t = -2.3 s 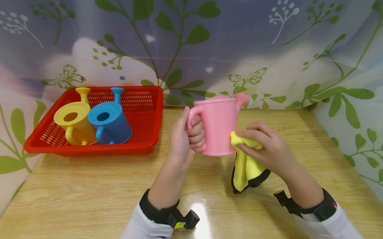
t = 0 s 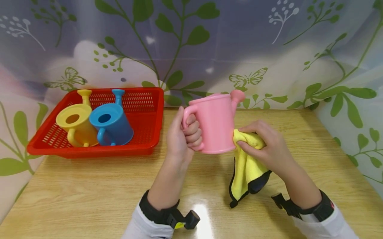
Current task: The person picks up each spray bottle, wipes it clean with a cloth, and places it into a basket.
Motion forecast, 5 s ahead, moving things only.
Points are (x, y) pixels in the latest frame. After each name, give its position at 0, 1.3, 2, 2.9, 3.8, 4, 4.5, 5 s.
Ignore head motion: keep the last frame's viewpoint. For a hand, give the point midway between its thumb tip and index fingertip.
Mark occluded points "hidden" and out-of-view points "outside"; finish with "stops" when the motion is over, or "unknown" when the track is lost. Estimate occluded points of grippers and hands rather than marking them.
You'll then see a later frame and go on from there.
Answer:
pink watering can: (214, 123) (218, 125) (219, 126) (215, 122) (214, 121) (218, 124) (221, 126) (224, 128)
yellow cloth with black trim: (248, 166) (249, 145) (249, 133) (245, 153) (243, 166) (246, 161) (248, 153) (254, 139)
left hand: (185, 116) (188, 117) (188, 118) (183, 116) (182, 116) (185, 117) (189, 118) (192, 119)
right hand: (237, 138) (240, 114) (239, 97) (237, 120) (238, 131) (239, 129) (241, 119) (245, 105)

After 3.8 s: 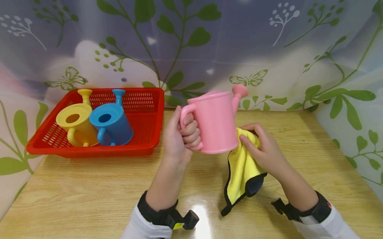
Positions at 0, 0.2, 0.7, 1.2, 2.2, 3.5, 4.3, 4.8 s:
pink watering can: (215, 122) (218, 125) (221, 127) (224, 129) (222, 127) (222, 126) (228, 131) (224, 129)
yellow cloth with black trim: (244, 167) (246, 162) (248, 154) (254, 140) (251, 140) (250, 149) (257, 132) (251, 141)
left hand: (183, 116) (186, 118) (189, 119) (193, 120) (191, 120) (190, 120) (196, 122) (193, 121)
right hand: (238, 132) (240, 130) (241, 121) (245, 106) (243, 106) (242, 118) (255, 104) (243, 112)

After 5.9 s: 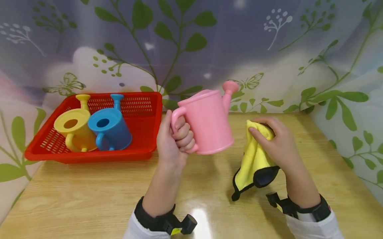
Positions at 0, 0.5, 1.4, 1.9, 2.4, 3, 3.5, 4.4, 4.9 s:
pink watering can: (207, 123) (209, 126) (213, 125) (211, 124) (210, 129) (216, 135) (216, 138) (214, 140) (222, 149)
yellow cloth with black trim: (256, 158) (261, 156) (263, 153) (271, 150) (274, 149) (276, 148) (269, 155) (278, 119) (262, 114)
left hand: (174, 121) (187, 123) (210, 137) (213, 143) (213, 150) (221, 157) (222, 159) (225, 160) (229, 166)
right hand: (247, 126) (255, 122) (258, 122) (266, 119) (269, 118) (269, 122) (243, 138) (234, 144) (221, 136)

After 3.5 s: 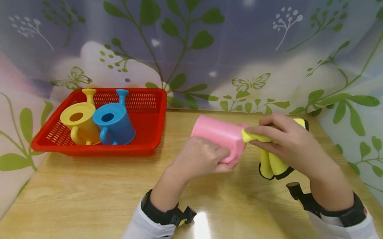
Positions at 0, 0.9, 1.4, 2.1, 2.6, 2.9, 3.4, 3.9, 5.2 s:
pink watering can: (220, 137) (218, 139) (226, 148) (231, 151) (230, 151) (225, 146) (224, 147) (231, 152) (235, 156)
yellow cloth with black trim: (274, 156) (285, 120) (268, 114) (251, 113) (262, 132) (272, 141) (274, 154) (261, 152) (258, 149)
left hand: (225, 159) (228, 159) (232, 165) (234, 168) (233, 167) (233, 166) (233, 166) (235, 170) (237, 172)
right hand: (248, 137) (238, 144) (225, 135) (210, 139) (226, 144) (239, 152) (239, 150) (223, 141) (221, 137)

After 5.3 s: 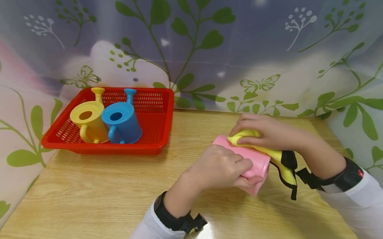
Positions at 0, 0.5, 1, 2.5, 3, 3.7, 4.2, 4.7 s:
yellow cloth with black trim: (271, 152) (283, 160) (285, 162) (271, 145) (291, 160) (301, 166) (292, 159) (277, 143)
right hand: (233, 140) (249, 147) (250, 148) (234, 131) (254, 139) (266, 141) (250, 134) (232, 127)

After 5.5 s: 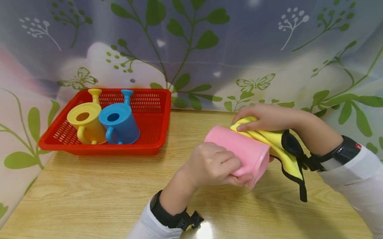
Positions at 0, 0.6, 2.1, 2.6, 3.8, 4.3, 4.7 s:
pink watering can: (239, 150) (234, 147) (237, 150) (240, 150) (233, 146) stops
yellow cloth with black trim: (275, 144) (291, 152) (276, 149) (270, 140) (290, 158) (298, 161) (293, 162)
left hand: (238, 168) (232, 163) (239, 170) (241, 172) (232, 160) stops
right hand: (233, 128) (249, 134) (229, 130) (222, 127) (244, 133) (255, 136) (249, 137)

